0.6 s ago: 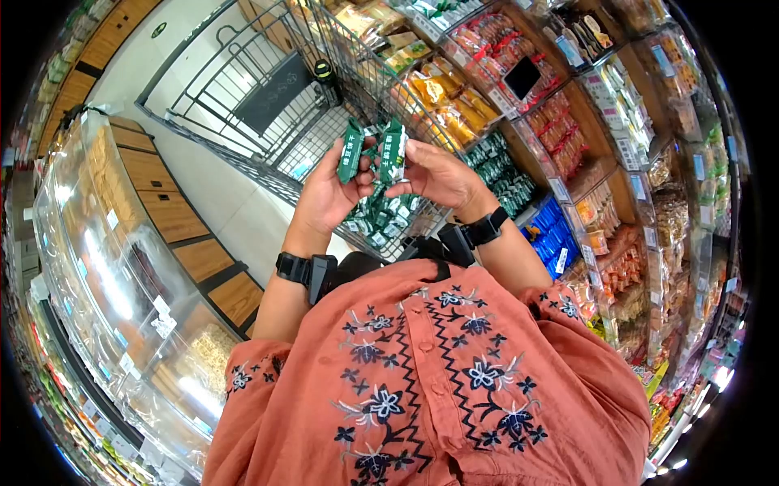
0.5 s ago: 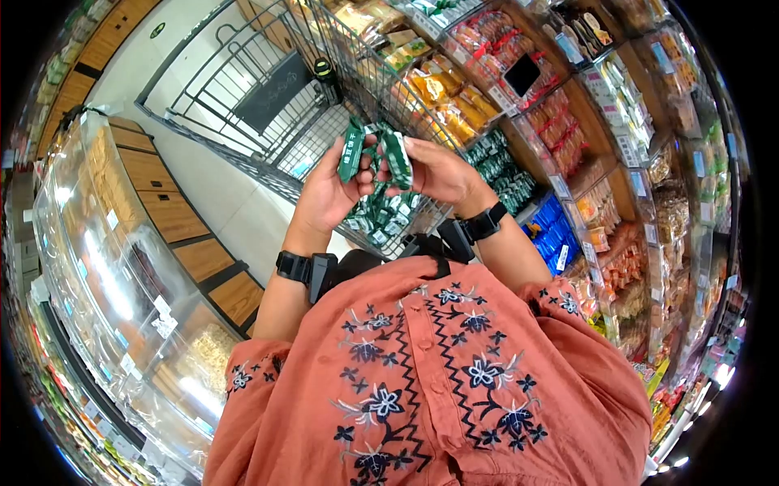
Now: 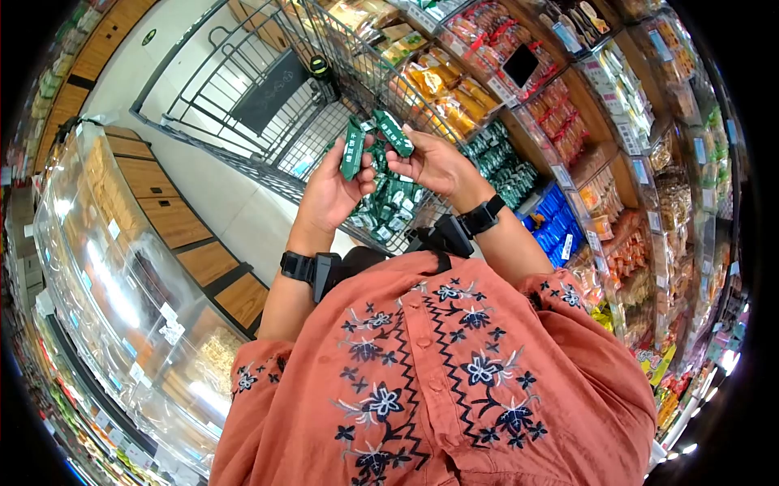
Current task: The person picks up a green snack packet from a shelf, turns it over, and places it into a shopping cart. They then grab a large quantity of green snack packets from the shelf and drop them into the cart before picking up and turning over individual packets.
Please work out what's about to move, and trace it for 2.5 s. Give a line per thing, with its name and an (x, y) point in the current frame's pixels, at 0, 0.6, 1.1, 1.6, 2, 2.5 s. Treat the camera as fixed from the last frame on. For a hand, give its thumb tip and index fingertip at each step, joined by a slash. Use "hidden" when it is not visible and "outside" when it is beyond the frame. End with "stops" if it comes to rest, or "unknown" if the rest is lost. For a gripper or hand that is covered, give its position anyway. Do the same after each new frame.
green and white snack packet: (353, 149) (354, 140) (349, 132) (365, 128) (368, 134) (376, 145)
left hand: (338, 140)/(371, 140) (337, 138)/(360, 137) (340, 137)/(353, 128) (355, 134)/(361, 130) (366, 141)/(369, 139) (387, 149)/(382, 147)
right hand: (407, 125)/(392, 133) (401, 119)/(386, 129) (405, 128)/(392, 116) (403, 134)/(394, 119) (404, 137)/(397, 127) (408, 145)/(402, 137)

